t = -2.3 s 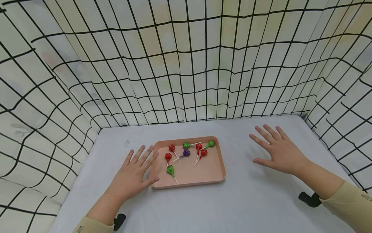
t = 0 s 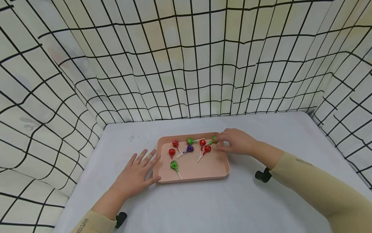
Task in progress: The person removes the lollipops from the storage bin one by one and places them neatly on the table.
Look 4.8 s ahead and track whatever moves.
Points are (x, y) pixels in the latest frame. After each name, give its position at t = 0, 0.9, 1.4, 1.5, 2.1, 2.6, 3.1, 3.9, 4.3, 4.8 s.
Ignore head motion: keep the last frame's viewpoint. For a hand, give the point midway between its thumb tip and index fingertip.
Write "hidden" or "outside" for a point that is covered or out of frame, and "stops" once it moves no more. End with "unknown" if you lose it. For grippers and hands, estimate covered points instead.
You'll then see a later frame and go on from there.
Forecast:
red lollipop: (206, 150) (206, 150) (206, 150) (206, 150) (206, 150) (209, 146) (223, 141) (236, 147) stops
right hand: (207, 147) (201, 150) (199, 150) (199, 150) (199, 151) (202, 146) (216, 142) (227, 148) (226, 151) (226, 148)

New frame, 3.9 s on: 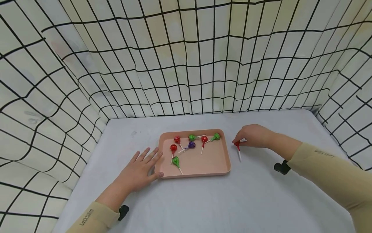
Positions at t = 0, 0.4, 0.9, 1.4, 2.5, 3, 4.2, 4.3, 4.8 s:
right hand: (229, 145) (228, 148) (227, 145) (227, 147) (224, 143) (224, 139) (207, 140) stops

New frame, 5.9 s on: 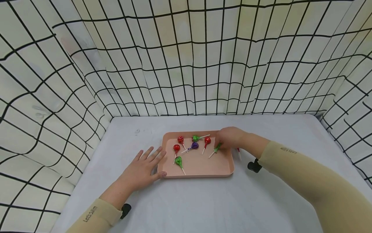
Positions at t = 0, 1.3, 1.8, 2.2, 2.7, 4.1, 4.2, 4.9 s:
green lollipop: (218, 147) (220, 150) (218, 149) (217, 149) (217, 149) (226, 137) (229, 137) (247, 138)
right hand: (210, 149) (212, 150) (209, 149) (209, 149) (209, 149) (217, 137) (220, 137) (238, 138)

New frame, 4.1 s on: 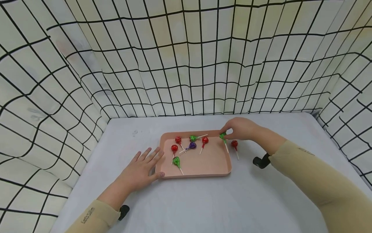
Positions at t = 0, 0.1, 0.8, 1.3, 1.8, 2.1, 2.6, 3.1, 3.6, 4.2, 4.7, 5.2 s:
green lollipop: (223, 137) (226, 136) (244, 137) (241, 143) stops
right hand: (214, 137) (218, 136) (235, 137) (232, 142) (231, 141) (231, 137) (228, 135) (212, 134) (202, 136) (198, 141) (198, 141) (199, 145)

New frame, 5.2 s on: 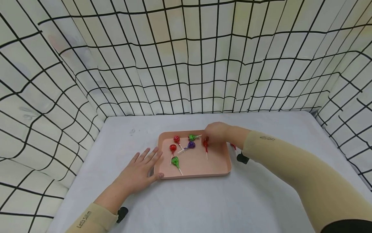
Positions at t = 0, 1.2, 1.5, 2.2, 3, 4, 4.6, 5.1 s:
red lollipop: (206, 144) (205, 147) (205, 147) (207, 144) (217, 132) (247, 134) (248, 141) (247, 141)
right hand: (198, 144) (196, 147) (197, 147) (198, 143) (208, 132) (238, 133) (238, 140) (237, 139)

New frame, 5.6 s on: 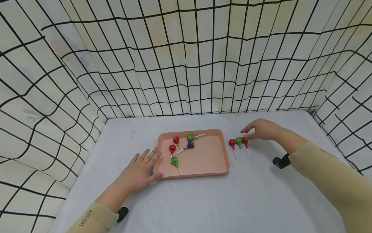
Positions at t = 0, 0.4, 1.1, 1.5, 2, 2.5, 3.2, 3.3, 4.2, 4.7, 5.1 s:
purple lollipop: (190, 145) (190, 145) (190, 145) (190, 145) (190, 145) (189, 145) (191, 147) (193, 147) (199, 149) stops
right hand: (235, 136) (230, 133) (209, 133) (195, 135) (187, 141) (183, 145) (184, 147) (185, 148) (189, 145) (189, 147) (190, 149)

